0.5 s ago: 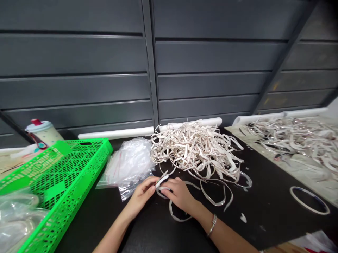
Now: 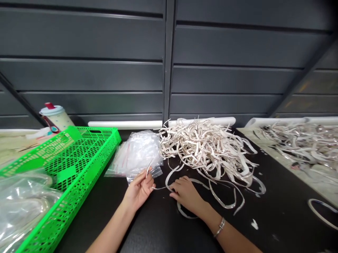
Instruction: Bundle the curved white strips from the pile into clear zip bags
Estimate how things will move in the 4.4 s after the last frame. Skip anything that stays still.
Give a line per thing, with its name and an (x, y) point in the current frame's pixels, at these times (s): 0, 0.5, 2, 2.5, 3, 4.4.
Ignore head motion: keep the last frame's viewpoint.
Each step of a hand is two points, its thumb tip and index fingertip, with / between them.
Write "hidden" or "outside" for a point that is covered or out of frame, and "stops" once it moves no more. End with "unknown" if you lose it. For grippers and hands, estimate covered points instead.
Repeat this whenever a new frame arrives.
curved white strip bundle: (148, 174) (155, 180) (168, 179) (155, 172) (154, 171) (163, 177)
curved white strip: (175, 169) (175, 169) (175, 169) (175, 169) (181, 175) (165, 183)
left hand: (148, 173)/(150, 169) (157, 177)/(159, 173) (166, 185)/(173, 191) (156, 176)/(162, 175) (154, 176)/(159, 172) (164, 185)/(167, 181)
right hand: (170, 195)/(172, 192) (179, 187)/(176, 189) (167, 197)/(159, 196) (175, 180)/(173, 175) (184, 174)/(185, 169) (165, 197)/(163, 201)

